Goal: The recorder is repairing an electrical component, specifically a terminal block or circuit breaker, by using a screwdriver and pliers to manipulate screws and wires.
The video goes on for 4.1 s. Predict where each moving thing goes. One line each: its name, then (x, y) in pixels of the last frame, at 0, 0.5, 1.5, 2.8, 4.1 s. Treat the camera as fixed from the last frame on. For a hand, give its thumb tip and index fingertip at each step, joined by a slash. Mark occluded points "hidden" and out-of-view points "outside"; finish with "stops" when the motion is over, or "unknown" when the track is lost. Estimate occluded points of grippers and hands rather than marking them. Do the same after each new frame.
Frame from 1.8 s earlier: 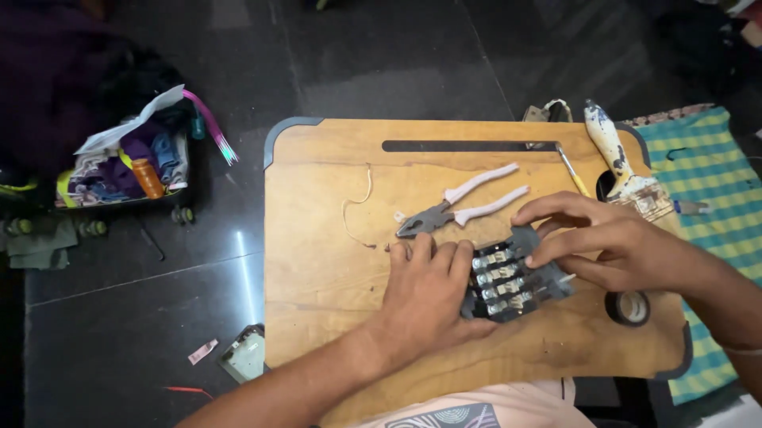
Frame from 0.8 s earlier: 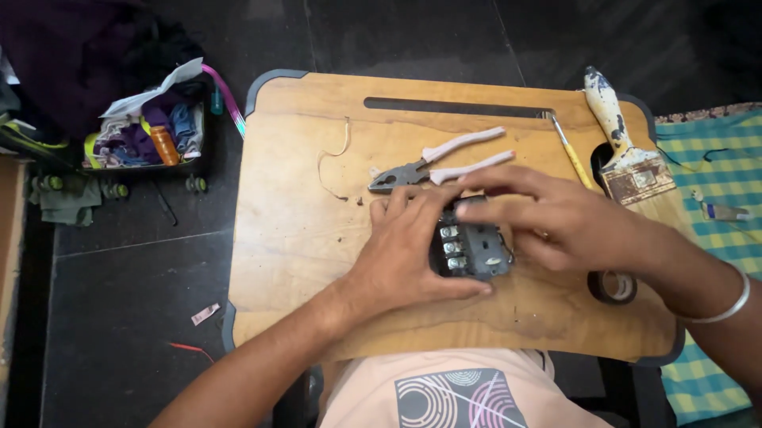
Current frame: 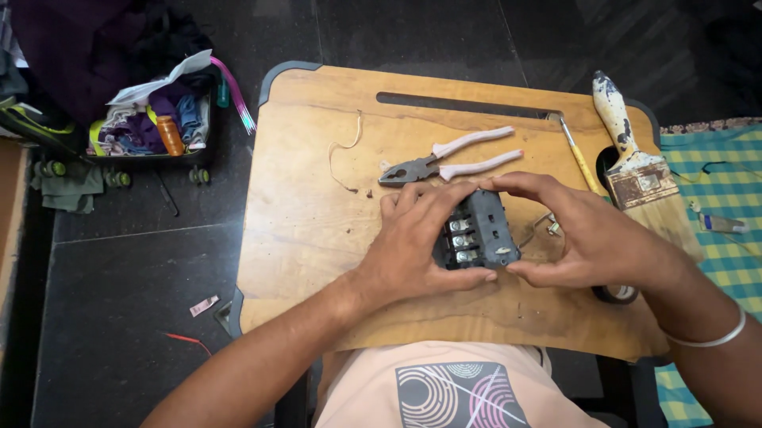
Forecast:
gray plastic contactor cover: (493, 228) (492, 227) (490, 228) (419, 161) (405, 150)
left hand: (489, 285)/(473, 185) (489, 281)/(470, 184) (482, 279)/(469, 185) (408, 190)/(406, 140) (363, 153)/(424, 157)
right hand: (511, 275)/(496, 179) (512, 273)/(499, 180) (509, 276)/(500, 181) (541, 235)/(555, 156) (526, 226)/(527, 178)

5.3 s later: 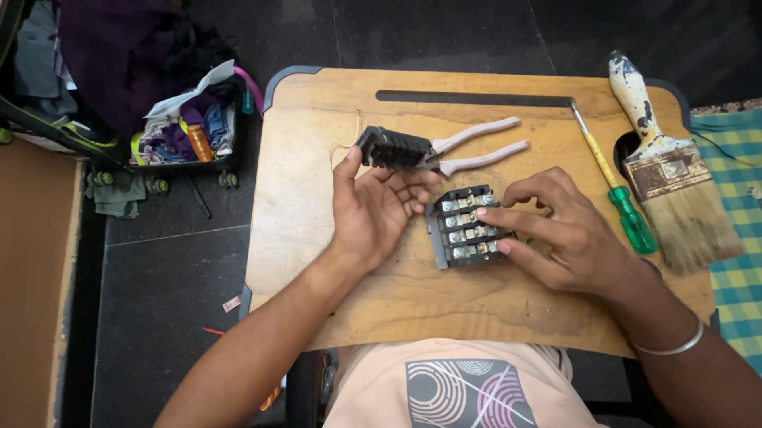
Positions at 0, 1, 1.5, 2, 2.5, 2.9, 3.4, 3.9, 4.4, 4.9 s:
gray plastic contactor cover: (394, 149) (410, 170) (428, 184) (443, 191) (471, 217) (472, 218) stops
left hand: (349, 152)/(421, 162) (380, 183)/(422, 155) (409, 212)/(424, 154) (436, 233)/(433, 156) (462, 271)/(453, 174) (465, 271)/(454, 177) (465, 269)/(455, 177) (467, 270)/(455, 176) stops
right hand: (500, 248)/(485, 217) (579, 198)/(567, 167) (635, 148)/(616, 148) (622, 151)/(606, 150) (598, 166)/(585, 159) (563, 186)/(552, 180) (519, 233)/(510, 198) (499, 262)/(494, 171) (497, 261)/(496, 174) (497, 260)/(502, 174)

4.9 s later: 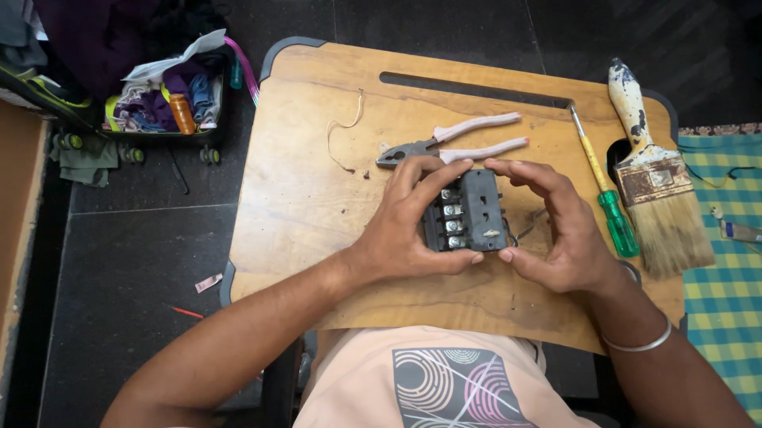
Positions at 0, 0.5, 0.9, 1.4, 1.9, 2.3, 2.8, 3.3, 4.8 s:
right hand: (500, 251)/(514, 164) (501, 245)/(519, 156) (500, 249)/(519, 159) (505, 253)/(516, 165) (502, 250)/(521, 160) (502, 247)/(517, 156) (499, 252)/(517, 168) (503, 249)/(519, 166) (502, 249)/(523, 183)

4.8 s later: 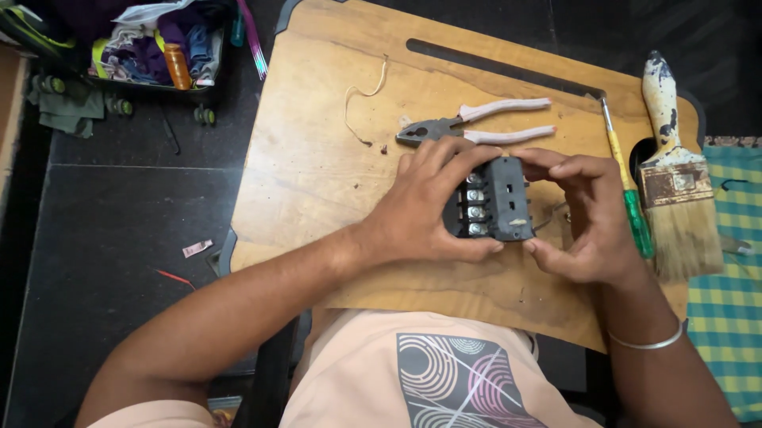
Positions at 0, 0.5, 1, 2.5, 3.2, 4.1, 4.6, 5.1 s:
gray plastic contactor cover: (510, 199) (512, 198) (544, 203) (513, 200) (517, 200) (508, 204) stops
left hand: (490, 252)/(495, 150) (484, 255)/(492, 145) (497, 262)/(497, 140) (507, 251)/(489, 214) (504, 255)/(497, 188) (506, 255)/(499, 134) (507, 251)/(507, 155) (504, 258)/(504, 154)
right hand: (524, 240)/(559, 172) (526, 241)/(573, 186) (565, 246)/(610, 180) (518, 256)/(553, 170) (520, 252)/(563, 182) (518, 256)/(539, 193) (525, 234)/(530, 203) (534, 218)/(528, 205)

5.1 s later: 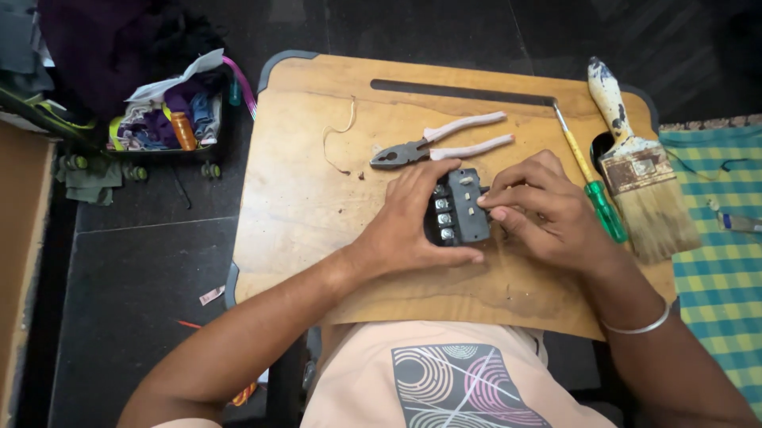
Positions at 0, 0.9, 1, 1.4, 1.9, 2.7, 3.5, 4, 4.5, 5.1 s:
gray plastic contactor cover: (468, 206) (484, 201) (484, 200) (483, 202) (484, 201) (481, 204) (479, 198) (479, 202) (493, 206) (493, 206)
black contactor block with metal terminals: (452, 210) (470, 206) (470, 205) (468, 206) (470, 205) (467, 207) (464, 202) (464, 205) (480, 214) (480, 214)
green-handled screwdriver with yellow shaft: (589, 177) (589, 177) (589, 177) (589, 177) (589, 177) (589, 177) (589, 177) (588, 175) (597, 154) (640, 200)
small metal screw: hidden hidden hidden (537, 224) (486, 238) stops
left hand: (474, 254)/(458, 163) (469, 253)/(457, 163) (469, 253)/(456, 163) (473, 254)/(459, 164) (475, 255)/(462, 165) (471, 256)/(462, 166) (472, 255)/(461, 163) (470, 255)/(460, 165) (481, 267)/(456, 154) (526, 174)/(522, 151)
right hand: (494, 214)/(487, 204) (514, 246)/(500, 232) (514, 246)/(502, 235) (535, 234)/(531, 225) (488, 247)/(487, 233) (483, 248)/(484, 229) (484, 245)/(486, 229) (571, 181)/(595, 155) (602, 155)/(597, 145) (671, 211)/(626, 162)

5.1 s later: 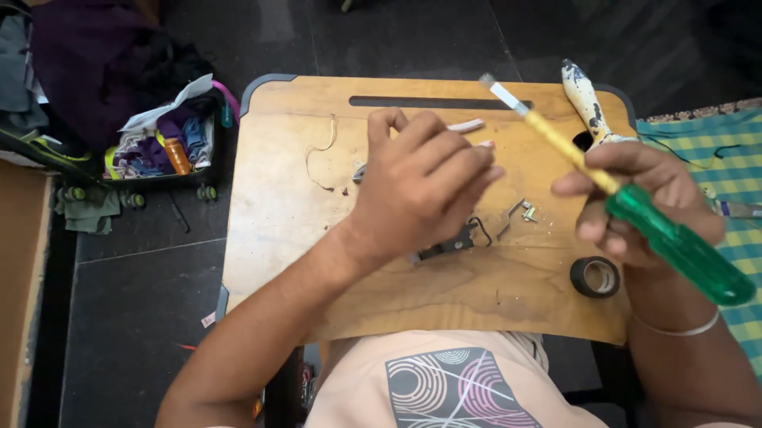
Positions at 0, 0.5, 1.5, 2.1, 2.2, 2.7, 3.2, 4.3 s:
green-handled screwdriver with yellow shaft: (613, 190) (668, 121) (580, 176) (575, 181) (569, 185) (541, 184) (522, 183) (513, 171)
left hand: (497, 172)/(490, 150) (439, 137)/(433, 135) (430, 144)/(431, 145) (432, 144)/(435, 142) (435, 141)/(437, 139) (543, 222)/(539, 173) (517, 179)/(531, 154) (545, 199)/(544, 128)
right hand: (645, 199)/(596, 154) (683, 130)/(645, 150) (565, 190)/(549, 183) (560, 195)/(542, 184) (550, 196)/(537, 185) (481, 218)/(503, 184) (491, 218)/(493, 188) (478, 223)/(477, 182)

